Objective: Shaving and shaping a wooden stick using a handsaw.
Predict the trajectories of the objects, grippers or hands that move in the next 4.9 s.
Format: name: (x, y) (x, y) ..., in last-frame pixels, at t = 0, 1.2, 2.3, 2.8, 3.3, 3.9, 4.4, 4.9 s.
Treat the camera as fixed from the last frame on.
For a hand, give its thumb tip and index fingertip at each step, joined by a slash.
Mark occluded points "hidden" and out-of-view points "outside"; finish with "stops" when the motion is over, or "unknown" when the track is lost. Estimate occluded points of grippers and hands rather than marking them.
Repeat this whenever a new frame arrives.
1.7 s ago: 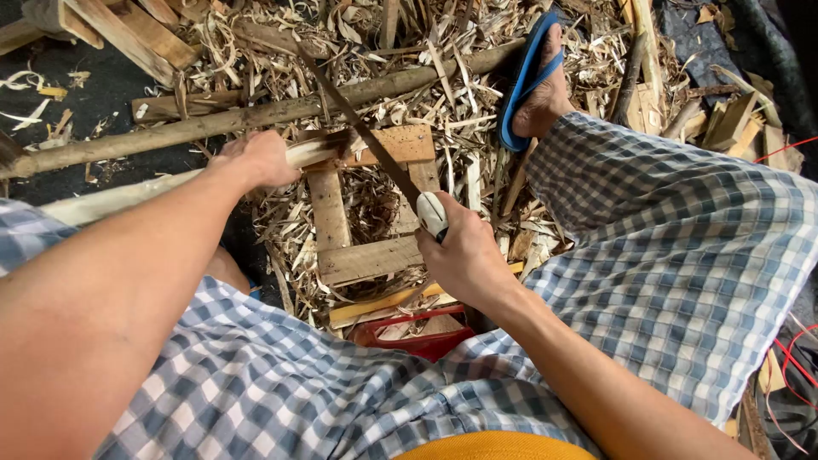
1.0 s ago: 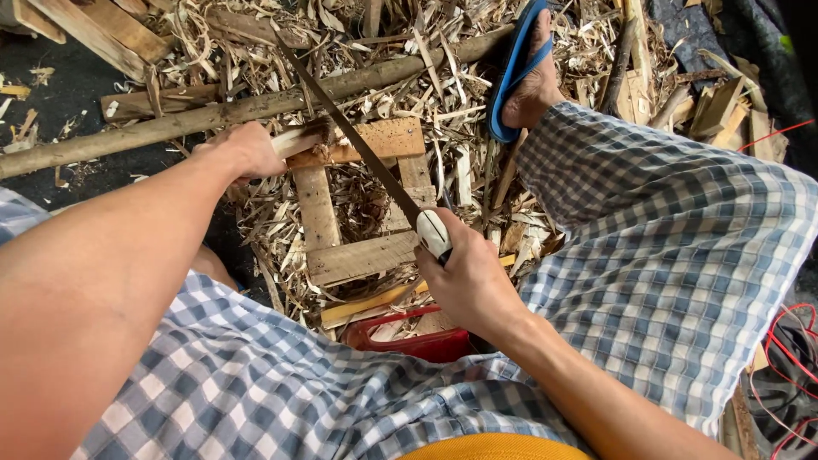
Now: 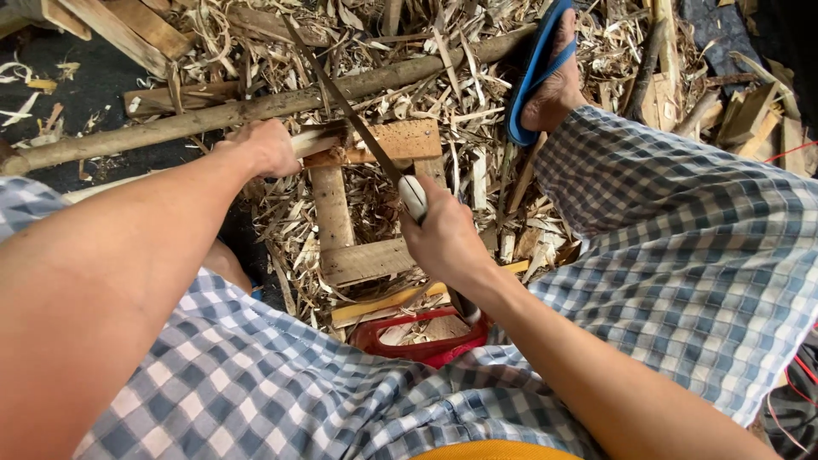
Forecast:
handsaw with white and black handle: (373, 144) (406, 194) (390, 174) (397, 183) (400, 193) (369, 151) (374, 155) (377, 159)
pale peeled wooden stick: (307, 143) (139, 173) (305, 145) stops
right hand: (404, 214)/(400, 189) (439, 271)/(437, 229) (428, 257)/(423, 228) (434, 263)/(429, 237) (438, 270)/(429, 244) (405, 226)/(401, 190) (409, 230)/(404, 197) (412, 234)/(410, 203)

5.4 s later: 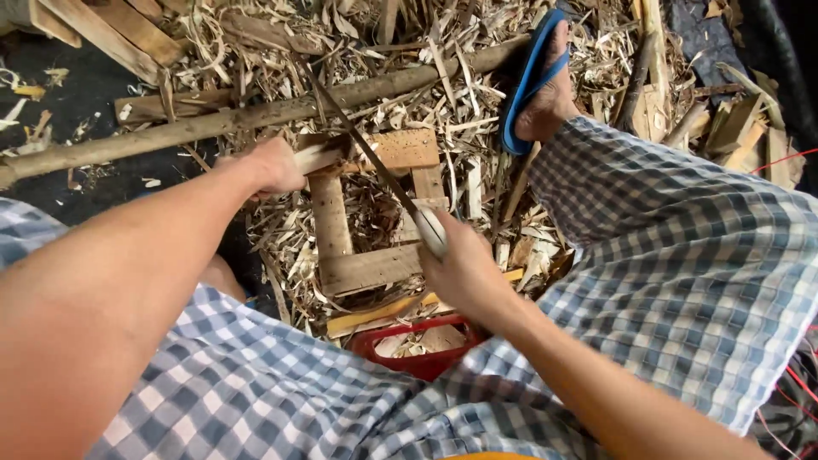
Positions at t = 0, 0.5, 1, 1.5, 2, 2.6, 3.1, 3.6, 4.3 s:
handsaw with white and black handle: (386, 176) (384, 173) (393, 176) (401, 182) (407, 188) (406, 191) (409, 194) (405, 191) (410, 183)
left hand: (294, 181)/(279, 173) (296, 180)/(277, 175) (302, 180)/(287, 179) (306, 182)/(291, 184) (290, 173)/(282, 175) (297, 179)/(288, 169) (297, 176)/(288, 166) stops
right hand: (419, 251)/(418, 221) (416, 251)/(415, 219) (426, 248)/(412, 230) (439, 264)/(428, 238) (446, 268)/(432, 241) (444, 271)/(434, 242) (446, 275)/(438, 237) (442, 270)/(434, 241) (455, 262)/(438, 240)

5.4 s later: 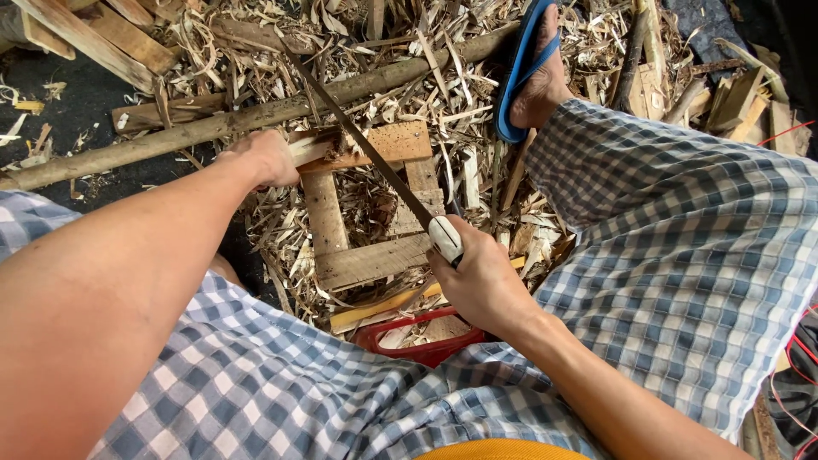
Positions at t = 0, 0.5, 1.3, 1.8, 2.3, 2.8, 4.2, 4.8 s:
pale peeled wooden stick: (304, 149) (303, 153) (135, 193) (145, 190) (150, 190) (150, 191) (151, 189) (151, 185)
right hand: (434, 259)/(429, 227) (432, 268)/(427, 233) (436, 243)/(423, 167) (429, 247)/(409, 178) (428, 253)/(410, 185) (424, 252)/(405, 183) (422, 251)/(401, 179) (418, 251)/(408, 202)

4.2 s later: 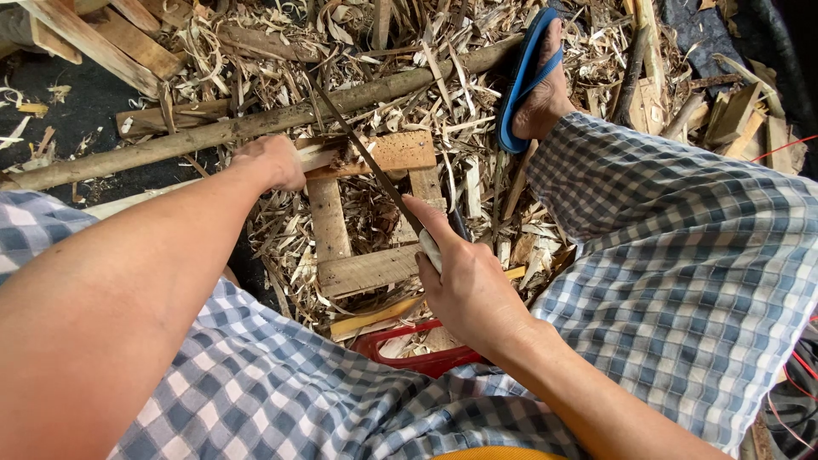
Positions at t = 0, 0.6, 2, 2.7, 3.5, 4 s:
handsaw with white and black handle: (394, 193) (391, 198) (395, 212) (385, 208) stops
pale peeled wooden stick: (156, 194) (155, 189) (89, 219) (112, 203) (108, 201) (104, 205)
left hand: (285, 169)/(277, 177) (285, 175)/(265, 169) (81, 138)/(55, 162) outside/(32, 211) outside/(40, 220) outside/(29, 214)
right hand: (432, 264)/(412, 192) (428, 264)/(418, 215) (431, 277)/(424, 229) (422, 279)/(422, 221) stops

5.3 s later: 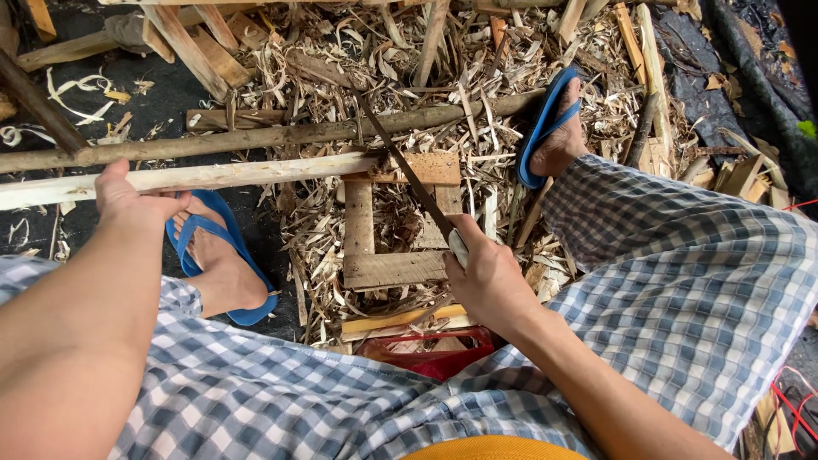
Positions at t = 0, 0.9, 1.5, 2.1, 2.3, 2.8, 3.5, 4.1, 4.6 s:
pale peeled wooden stick: (173, 179) (180, 177) (182, 178) (191, 179) (194, 180) stops
left hand: (123, 162)/(143, 162) (124, 168)/(138, 159) (156, 164)/(170, 162) (157, 165)/(163, 164) (154, 164)/(164, 161) (154, 167)/(164, 163) (163, 175)/(160, 169) stops
right hand: (451, 260)/(450, 220) (453, 258)/(449, 223) (450, 259)/(448, 224) (451, 257)/(449, 222) (451, 257)/(447, 223) (452, 257)/(448, 223) (453, 247)/(454, 218) stops

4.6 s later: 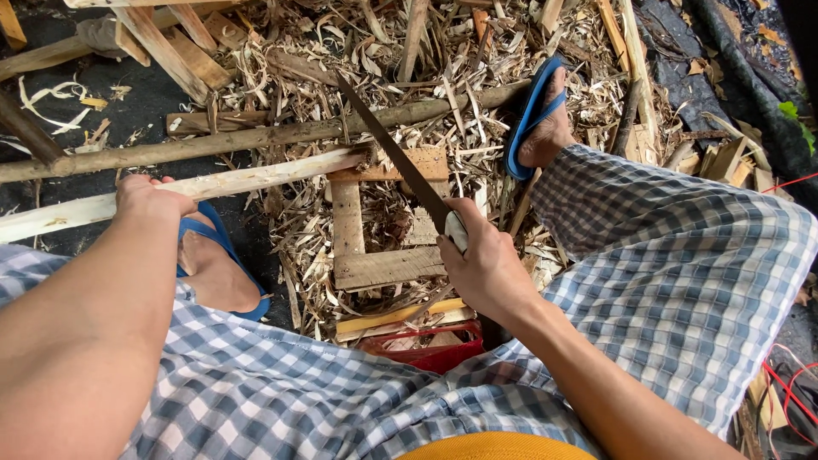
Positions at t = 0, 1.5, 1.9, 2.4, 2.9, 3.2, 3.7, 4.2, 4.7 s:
left hand: (145, 187)/(143, 181) (143, 176)/(143, 174) (143, 178)/(141, 175) (147, 178)/(145, 174) (143, 178)/(146, 173) (135, 177)/(143, 174) (106, 180)/(143, 186) (113, 183)/(146, 182) (136, 181)/(151, 180)
right hand: (446, 244)/(444, 210) (439, 248)/(438, 219) (439, 248)/(439, 230) (438, 249)/(437, 233) (437, 248)/(440, 232) (438, 249)/(440, 230) (439, 250)/(441, 229) (439, 249)/(442, 234) (439, 252)/(441, 222)

